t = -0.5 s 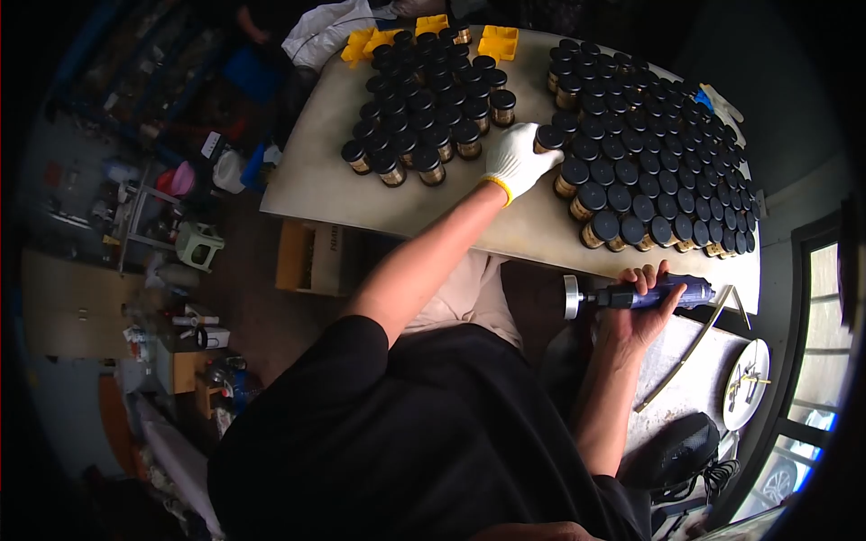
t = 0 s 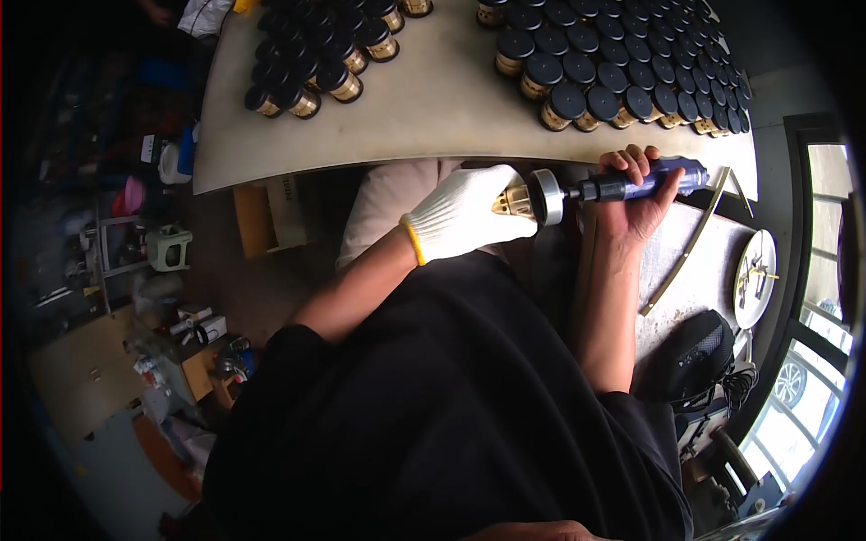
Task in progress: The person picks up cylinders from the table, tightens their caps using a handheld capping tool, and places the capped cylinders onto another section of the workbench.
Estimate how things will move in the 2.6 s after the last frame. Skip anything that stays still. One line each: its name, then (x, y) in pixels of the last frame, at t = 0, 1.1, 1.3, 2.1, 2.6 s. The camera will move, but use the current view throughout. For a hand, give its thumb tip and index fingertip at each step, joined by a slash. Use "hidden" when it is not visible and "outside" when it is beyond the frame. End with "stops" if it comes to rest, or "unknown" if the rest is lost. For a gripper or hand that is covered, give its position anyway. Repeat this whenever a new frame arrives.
black-capped cylinder with gold label: (520, 200) (515, 193) (514, 195) (447, 77) (404, 18)
black-capped cylinder with gold label: outside outside outside outside (459, 60)
left hand: (528, 227)/(516, 201) (530, 212)/(525, 180) (519, 208)/(517, 182) (478, 13)/outside (482, 74)/(461, 39)

